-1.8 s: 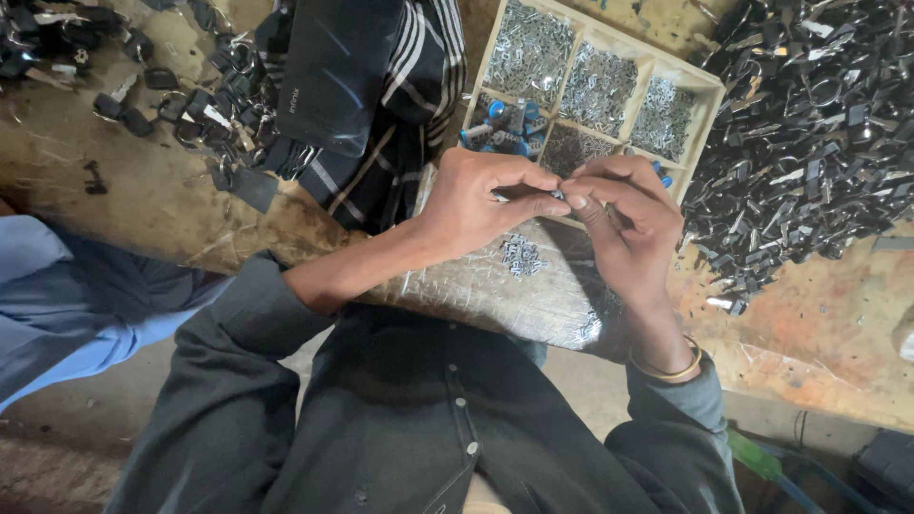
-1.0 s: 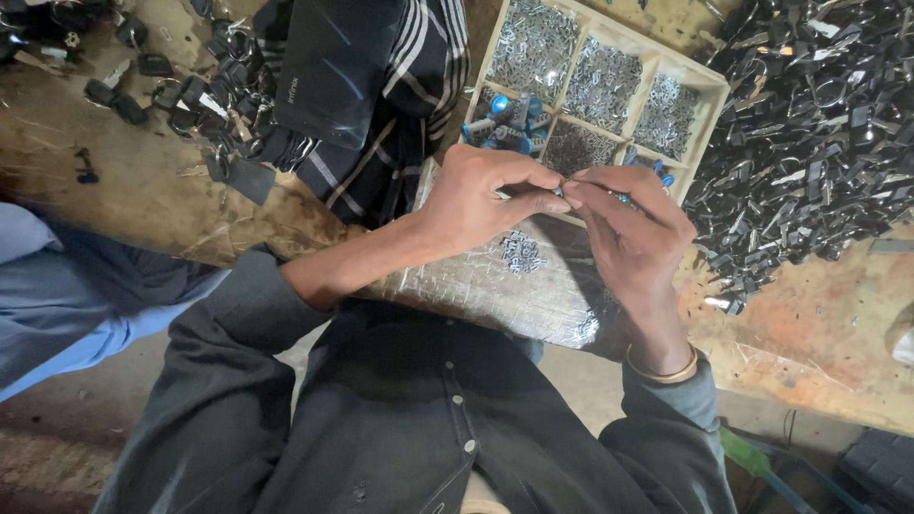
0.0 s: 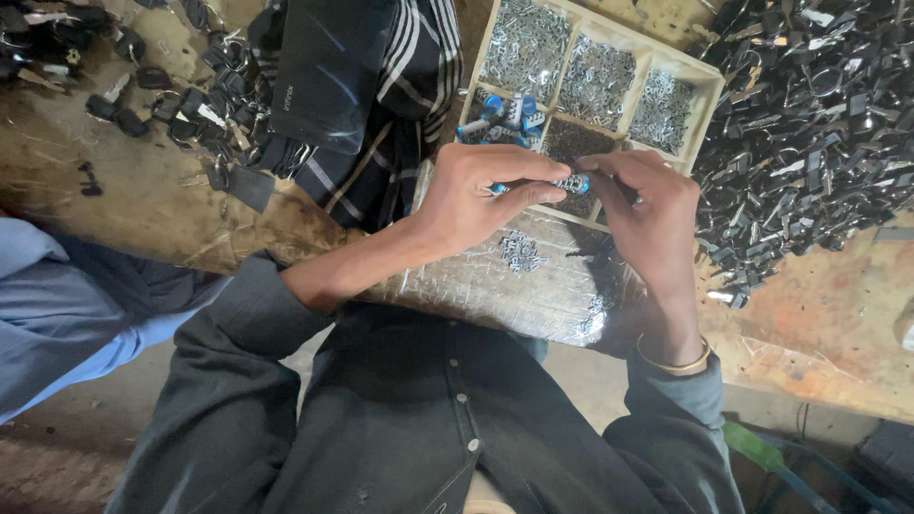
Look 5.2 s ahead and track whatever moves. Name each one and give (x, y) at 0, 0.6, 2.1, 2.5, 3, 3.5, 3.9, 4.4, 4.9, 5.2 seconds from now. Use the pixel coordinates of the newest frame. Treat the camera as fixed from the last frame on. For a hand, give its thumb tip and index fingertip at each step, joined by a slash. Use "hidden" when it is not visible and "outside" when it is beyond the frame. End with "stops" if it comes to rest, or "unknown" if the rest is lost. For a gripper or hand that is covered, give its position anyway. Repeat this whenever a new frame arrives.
blue-capped metal lock cylinder: (571, 184) (571, 185) (569, 191) (572, 191) (571, 187) (571, 186) (565, 189) (569, 185) (556, 223) (508, 296)
left hand: (558, 195)/(564, 168) (557, 196)/(563, 175) (553, 200)/(553, 185) (554, 200)/(554, 184) (556, 201)/(554, 182) (554, 199)/(553, 181) (546, 199)/(554, 188) (553, 199)/(552, 182) (537, 236)/(536, 219) (491, 304)/(485, 289)
right hand: (596, 177)/(591, 158) (599, 179)/(605, 165) (583, 196)/(586, 180) (593, 185)/(590, 164) (594, 176)/(598, 171) (590, 190)/(595, 175) (586, 202)/(583, 188) (607, 249)/(610, 236) (575, 327)/(592, 319) (537, 360)/(584, 329)

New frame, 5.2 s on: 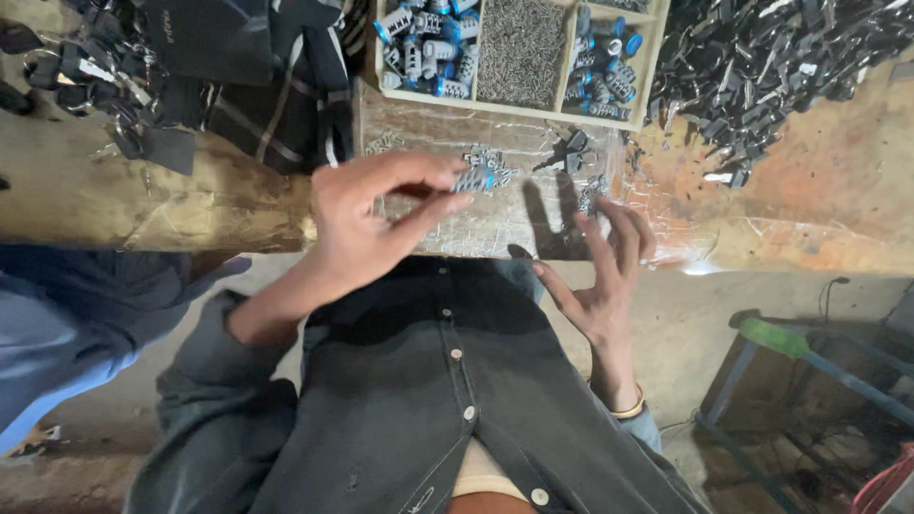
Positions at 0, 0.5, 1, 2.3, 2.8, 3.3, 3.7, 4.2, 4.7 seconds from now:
blue-capped metal lock cylinder: (476, 181) (455, 247) (455, 244) (438, 239) (438, 236) (442, 236) (379, 226) (407, 232) (443, 241)
left hand: (458, 195)/(448, 177) (448, 260)/(442, 242) (447, 262)/(444, 242) (431, 259)/(424, 236) (433, 255)/(425, 234) (432, 256)/(426, 237) (376, 246)/(364, 230) (405, 253)/(392, 236) (438, 260)/(433, 240)
right hand: (532, 264)/(575, 219) (536, 266)/(529, 257) (472, 249)/(486, 232) (507, 259)/(494, 240) (474, 246)/(472, 232) (450, 251)/(456, 240) (404, 244)/(410, 202) (448, 256)/(448, 244) (463, 254)/(457, 239)

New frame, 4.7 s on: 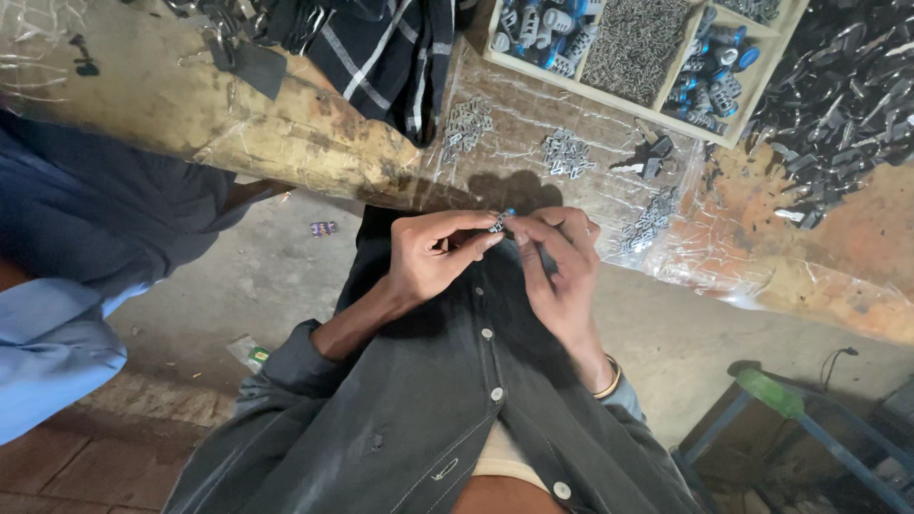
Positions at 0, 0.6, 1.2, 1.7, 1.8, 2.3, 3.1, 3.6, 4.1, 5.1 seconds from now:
blue-capped metal lock cylinder: (500, 221) (495, 222) (493, 216) (501, 219) (502, 220) (509, 232) (510, 225) (519, 242) (515, 231) (520, 225)
left hand: (490, 239)/(490, 218) (484, 238)/(480, 218) (480, 235)/(480, 216) (488, 238)/(486, 217) (487, 239)/(487, 218) (496, 245)/(496, 228) (497, 242)/(496, 224) (507, 256)/(505, 238) (502, 242)/(508, 219) (507, 242)/(510, 221)
right hand: (519, 238)/(519, 221) (529, 221)/(536, 200) (530, 256)/(531, 248) (511, 239)/(518, 208) (507, 240)/(524, 206) (596, 250)/(627, 230) (518, 239)/(534, 227) (600, 267)/(617, 256) (551, 268)/(559, 259) (537, 245)/(545, 230)

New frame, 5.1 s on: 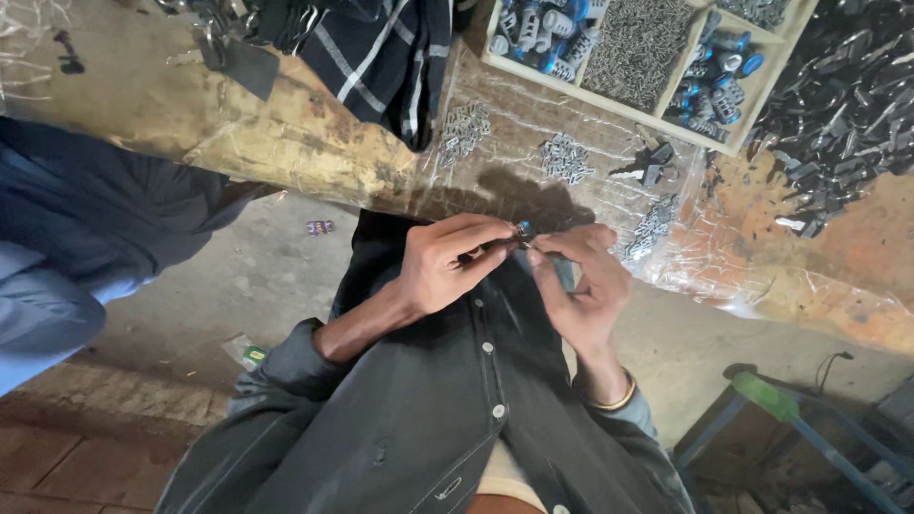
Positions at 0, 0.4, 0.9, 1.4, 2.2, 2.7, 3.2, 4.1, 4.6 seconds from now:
bunch of black-headed keys: (648, 163) (648, 163) (648, 163) (655, 275) hidden hidden hidden hidden hidden
left hand: (505, 248)/(508, 227) (501, 254)/(510, 231) (498, 270)/(517, 256) (511, 240)/(515, 216) (489, 278)/(485, 245) (495, 266)/(501, 233) (575, 165)/(578, 140) (706, 109)/(712, 104) (705, 95)/(712, 89)
right hand: (535, 252)/(545, 237) (526, 255)/(544, 243) (510, 279)/(529, 260) (658, 255)/(674, 240) (706, 109)/(726, 94) (760, 153)/(786, 127) (784, 177)/(800, 171) (721, 161)/(753, 119) (740, 166)/(757, 160)

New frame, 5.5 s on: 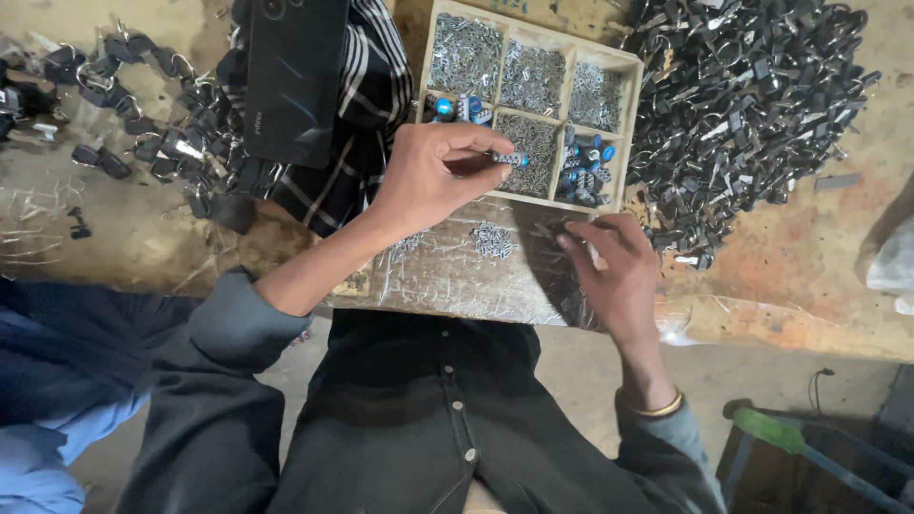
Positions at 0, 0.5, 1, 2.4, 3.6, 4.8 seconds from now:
blue-capped metal lock cylinder: (511, 158) (511, 140) (515, 137) (513, 150) stops
bunch of black-headed keys: (566, 234) (554, 218) stops
left hand: (502, 170)/(508, 145) (500, 155)/(506, 126) (506, 154)/(507, 127) (511, 166)/(507, 141) stops
right hand: (563, 240)/(573, 222) (528, 160)/(538, 144) (541, 129)/(545, 116) (528, 152)/(521, 142) (525, 149)/(522, 141) (530, 147)/(530, 138)

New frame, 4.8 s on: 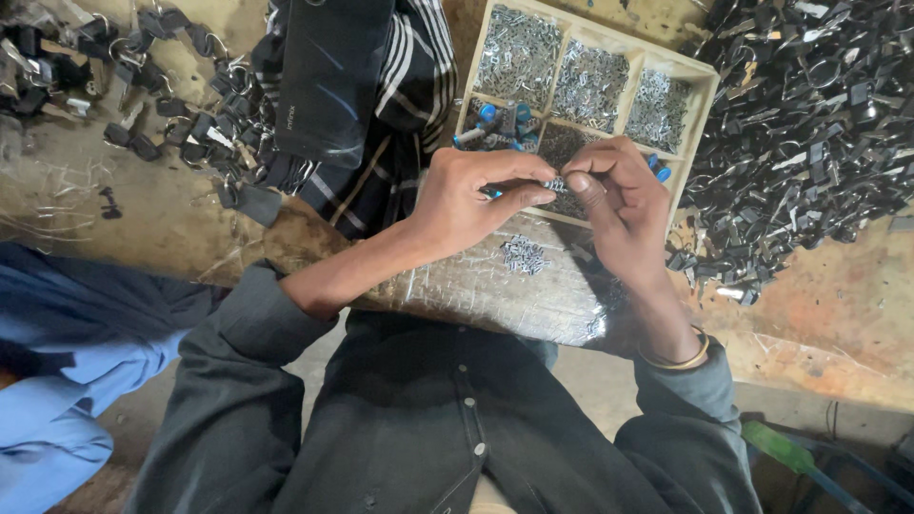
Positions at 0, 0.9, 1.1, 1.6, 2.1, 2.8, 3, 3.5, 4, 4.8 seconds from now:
blue-capped metal lock cylinder: (556, 184) (558, 186) (562, 184) (562, 183) (562, 185) (563, 185) (562, 186) (562, 201) (472, 319) (465, 326)
left hand: (549, 197)/(548, 173) (548, 198)/(549, 177) (549, 197)/(546, 175) (545, 195)/(547, 176) (547, 197)/(544, 178) (547, 197)/(547, 180) (547, 198)/(544, 180) (541, 212)/(543, 196) (457, 326)/(454, 313) (458, 339)/(451, 322)
right hand: (572, 180)/(573, 170) (573, 182)/(570, 167) (581, 187)/(570, 167) (592, 162)/(599, 157) (576, 181)/(577, 174) (590, 175)/(586, 164) (596, 174)/(595, 149) (588, 301)/(588, 282) (535, 319)/(551, 288) (491, 343)/(494, 337)

